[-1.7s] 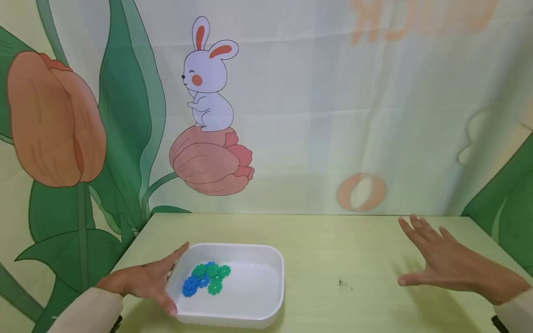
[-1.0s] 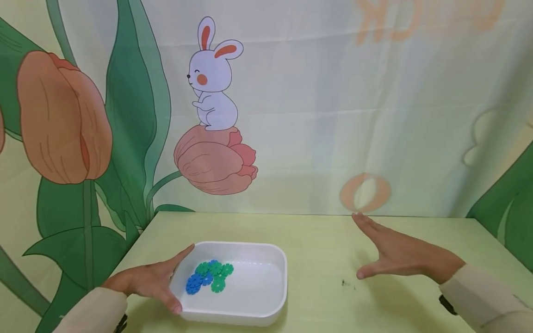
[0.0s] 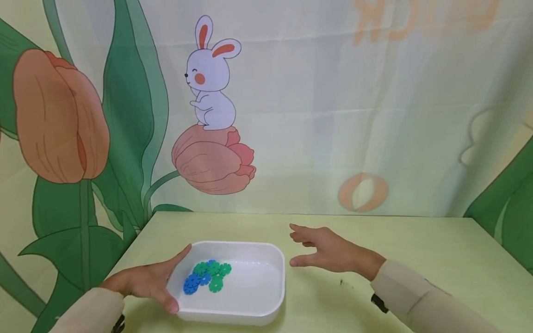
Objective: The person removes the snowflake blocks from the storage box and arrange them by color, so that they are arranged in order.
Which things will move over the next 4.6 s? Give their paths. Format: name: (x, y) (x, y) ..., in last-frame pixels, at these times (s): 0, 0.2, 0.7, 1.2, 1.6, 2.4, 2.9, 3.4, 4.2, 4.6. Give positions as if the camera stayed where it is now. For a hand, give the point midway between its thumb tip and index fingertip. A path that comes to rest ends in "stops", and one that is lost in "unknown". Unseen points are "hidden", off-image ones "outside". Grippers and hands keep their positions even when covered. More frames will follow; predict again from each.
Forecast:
green snowflake block: (213, 268) (213, 268) (213, 268) (213, 268) (213, 268) (211, 271) (209, 273) (234, 245) (273, 238) (293, 239)
right hand: (288, 237) (274, 238) (252, 245) (230, 249) (222, 253) (217, 265) (217, 264) (241, 238) (278, 232) (296, 231)

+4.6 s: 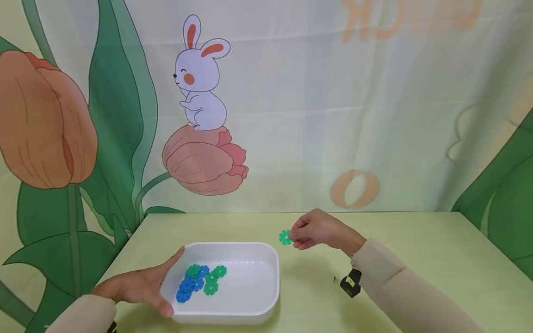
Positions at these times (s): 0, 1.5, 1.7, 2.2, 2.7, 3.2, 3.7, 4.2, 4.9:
green snowflake block: (286, 238) (314, 265) stops
right hand: (289, 230) (313, 256) (311, 258) (312, 259) (308, 251) (296, 240) (275, 234) (246, 240) (215, 254)

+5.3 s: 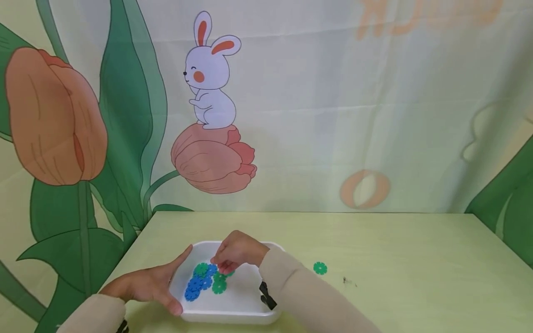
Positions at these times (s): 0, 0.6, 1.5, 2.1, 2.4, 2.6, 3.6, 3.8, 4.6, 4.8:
green snowflake block: (202, 269) (202, 269) (199, 271) (200, 273) (208, 266) (216, 265) (264, 245) (284, 245) (337, 262) (339, 264)
right hand: (218, 255) (211, 266) (207, 263) (208, 268) (215, 262) (222, 261) (267, 238) (285, 238) (333, 254) (335, 257)

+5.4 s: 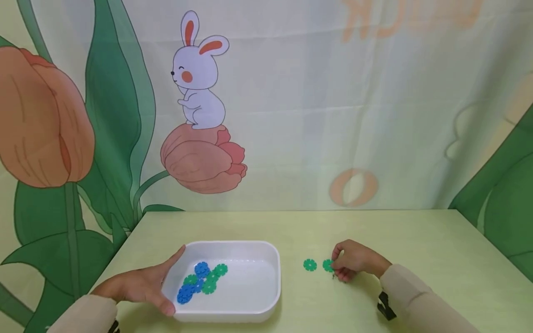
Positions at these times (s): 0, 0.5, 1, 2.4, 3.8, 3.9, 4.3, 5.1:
green snowflake block: (191, 280) (191, 280) (191, 280) (191, 280) (187, 285) (188, 283) (205, 268) (238, 241)
right hand: (327, 258) (327, 258) (297, 234) (199, 266) (196, 275) (197, 273) (212, 260) (242, 234)

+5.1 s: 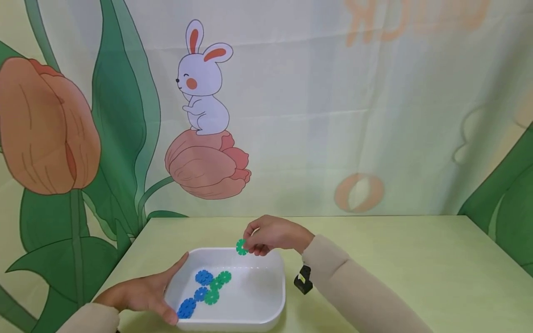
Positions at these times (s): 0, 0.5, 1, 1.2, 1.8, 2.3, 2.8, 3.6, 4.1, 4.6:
green snowflake block: (242, 247) (266, 241) (291, 243) (304, 244) (334, 253) (350, 263) (356, 271) (350, 273) (356, 273) (356, 272)
right hand: (246, 240) (266, 234) (290, 235) (302, 236) (329, 244) (343, 253) (347, 261) (350, 264) (355, 265) (342, 243)

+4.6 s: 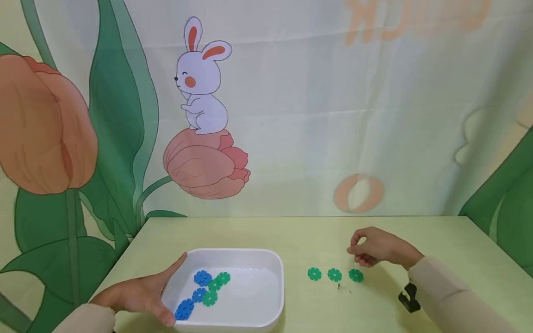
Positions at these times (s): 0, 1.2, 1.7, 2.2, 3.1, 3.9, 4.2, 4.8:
green snowflake block: (223, 278) (223, 278) (223, 278) (223, 278) (222, 284) (251, 253) (272, 247) (318, 240)
right hand: (342, 245) (234, 248) (224, 258) (222, 265) (225, 274) (256, 247) (275, 242) (319, 235)

